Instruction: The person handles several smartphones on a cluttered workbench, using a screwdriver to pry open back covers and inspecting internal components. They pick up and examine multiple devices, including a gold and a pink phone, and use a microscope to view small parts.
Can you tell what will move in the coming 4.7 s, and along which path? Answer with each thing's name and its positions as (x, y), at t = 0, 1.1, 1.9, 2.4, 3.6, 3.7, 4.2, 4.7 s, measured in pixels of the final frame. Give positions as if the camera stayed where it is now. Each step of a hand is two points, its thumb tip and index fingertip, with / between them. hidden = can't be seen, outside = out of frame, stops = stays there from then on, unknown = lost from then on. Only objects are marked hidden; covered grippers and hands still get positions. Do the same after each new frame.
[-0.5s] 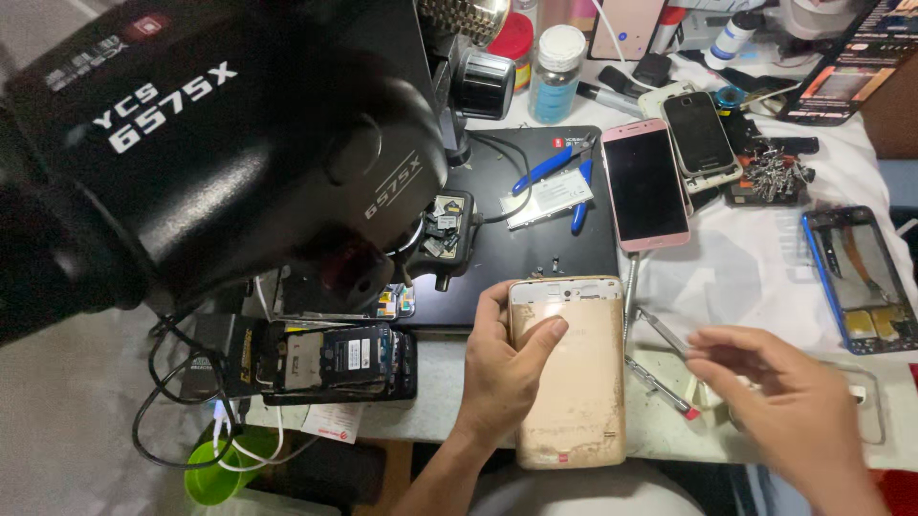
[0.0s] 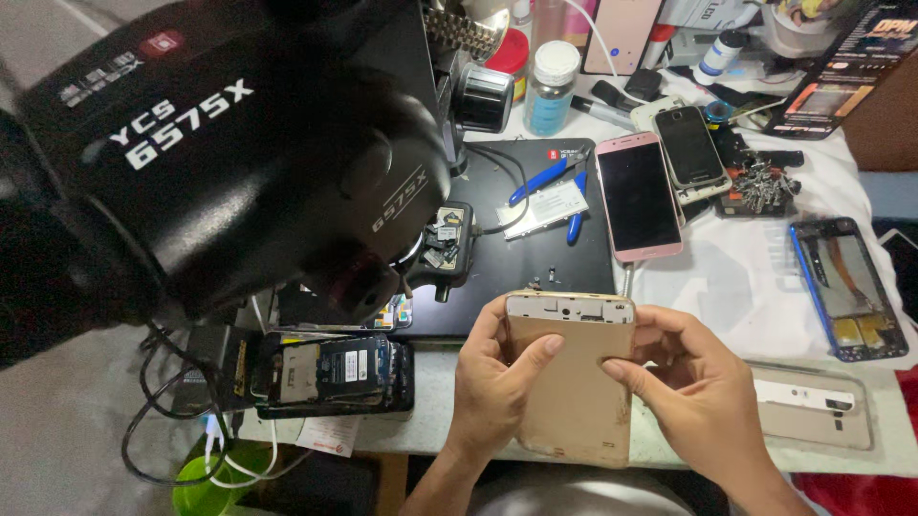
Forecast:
gold tablet with white front bezel: (569, 378) (587, 404) (574, 382) (581, 401) (570, 382) (563, 388) (554, 383) (556, 380)
left hand: (554, 340)/(539, 299) (567, 343)/(558, 298) (507, 324)/(578, 325) (527, 334)/(590, 314) (630, 424)/(529, 292) (620, 406)/(517, 291) (608, 406)/(497, 293) (637, 425)/(533, 294)
right hand: (614, 370)/(625, 313) (620, 374)/(629, 316) (598, 360)/(617, 301) (563, 378)/(588, 323) (644, 401)/(622, 357) (630, 388)/(606, 354) (624, 371)/(593, 346) (671, 340)/(636, 329)

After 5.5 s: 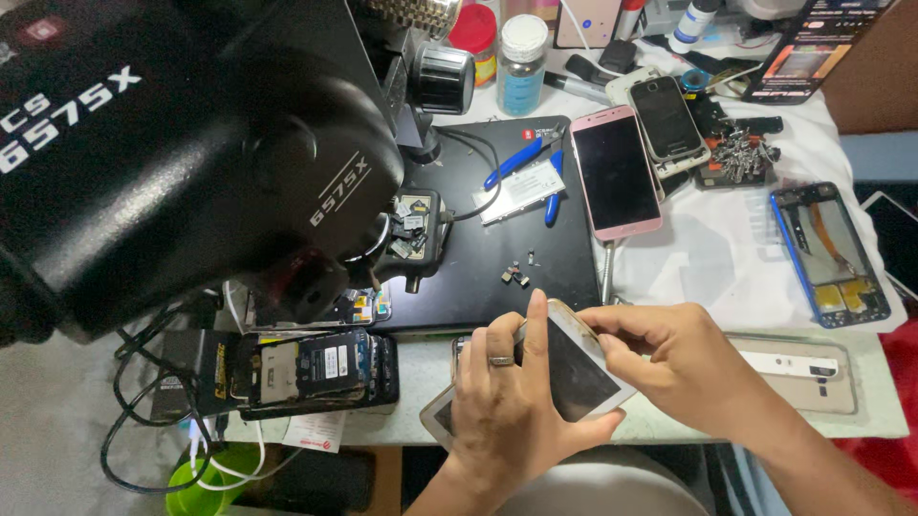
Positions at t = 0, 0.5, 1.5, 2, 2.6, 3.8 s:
gold tablet with white front bezel: (536, 383) (537, 380) (647, 331) (663, 329) (666, 336) (698, 283)
left hand: (613, 414)/(533, 297) (614, 411)/(547, 294) (550, 345)/(552, 290) (539, 305)/(537, 293) (530, 297)/(530, 285) (549, 355)/(539, 346)
right hand: (606, 342)/(578, 326) (602, 347)/(579, 325) (721, 294)/(697, 279) (724, 317)/(744, 300) (724, 340)/(755, 342) (775, 285)/(772, 255)

